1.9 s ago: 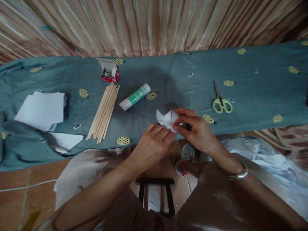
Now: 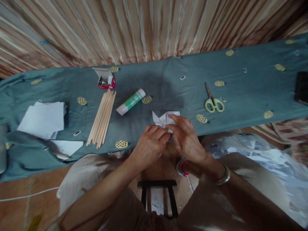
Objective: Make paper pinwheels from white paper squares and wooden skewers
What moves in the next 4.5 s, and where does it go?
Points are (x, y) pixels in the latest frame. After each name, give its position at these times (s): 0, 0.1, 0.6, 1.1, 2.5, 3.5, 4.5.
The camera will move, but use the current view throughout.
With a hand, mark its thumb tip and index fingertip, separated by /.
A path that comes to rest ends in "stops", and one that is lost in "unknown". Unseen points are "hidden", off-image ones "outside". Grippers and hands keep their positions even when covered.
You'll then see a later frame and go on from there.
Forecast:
right hand: (174, 132)/(164, 128) (177, 130)/(166, 126) (171, 132)/(162, 127) (180, 120)/(172, 110) (184, 127)/(177, 122) (174, 127)/(172, 129) (174, 128)/(171, 129)

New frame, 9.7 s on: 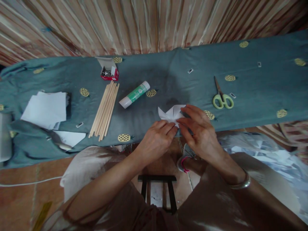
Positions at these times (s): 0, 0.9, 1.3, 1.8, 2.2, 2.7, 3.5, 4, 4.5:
white paper pinwheel: (172, 117) (172, 118) (172, 117) (169, 117) (172, 111) (172, 110) (169, 112) (173, 109) (173, 113)
left hand: (175, 136)/(176, 130) (175, 135)/(176, 130) (173, 132)/(178, 126) (163, 121)/(165, 115) (167, 112)/(166, 110) (167, 109)/(168, 111) (172, 116)/(164, 99) (176, 115)/(162, 91) (174, 120)/(163, 90)
right hand: (182, 125)/(176, 123) (181, 129)/(173, 123) (178, 130)/(173, 122) (176, 122)/(172, 123) (178, 117)/(173, 118) (178, 116)/(172, 118) (170, 134)/(168, 118) (189, 110)/(190, 91) (174, 118)/(178, 97)

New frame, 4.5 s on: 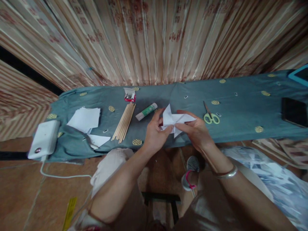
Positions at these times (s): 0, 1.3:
white paper pinwheel: (174, 122) (164, 113)
left hand: (174, 126)/(168, 108) (164, 117)/(157, 101)
right hand: (175, 124)/(177, 113) (164, 115)/(168, 105)

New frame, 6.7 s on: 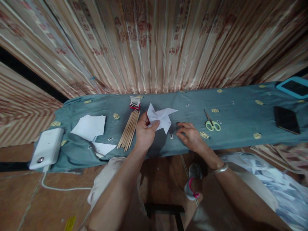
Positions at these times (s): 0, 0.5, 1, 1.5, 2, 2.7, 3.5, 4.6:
white paper pinwheel: (160, 119) (165, 120) (169, 120) (170, 120) (171, 119) (177, 121) (185, 124) (184, 125)
small metal thumbtack: (177, 134) (179, 133) (181, 133) (180, 135) (185, 133) (195, 128) (186, 127) (185, 128)
left hand: (161, 122)/(156, 114) (165, 122)/(161, 114) (169, 123)/(165, 114) (169, 123)/(165, 115) (171, 123)/(166, 115) (177, 124)/(172, 117) (186, 128)/(185, 125) (186, 128)/(185, 127)
right hand: (177, 133)/(176, 135) (186, 130)/(183, 131) (184, 133)/(178, 132) (183, 136)/(181, 137) (185, 136)/(182, 140) (194, 130)/(194, 130) (189, 129)/(188, 130) (188, 130)/(187, 130)

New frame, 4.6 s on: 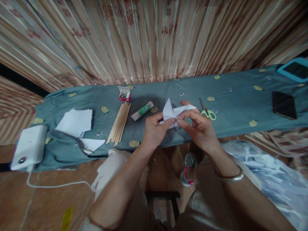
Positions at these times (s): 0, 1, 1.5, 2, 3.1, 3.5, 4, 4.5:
white paper pinwheel: (175, 116) (175, 117) (175, 118) (174, 120) stops

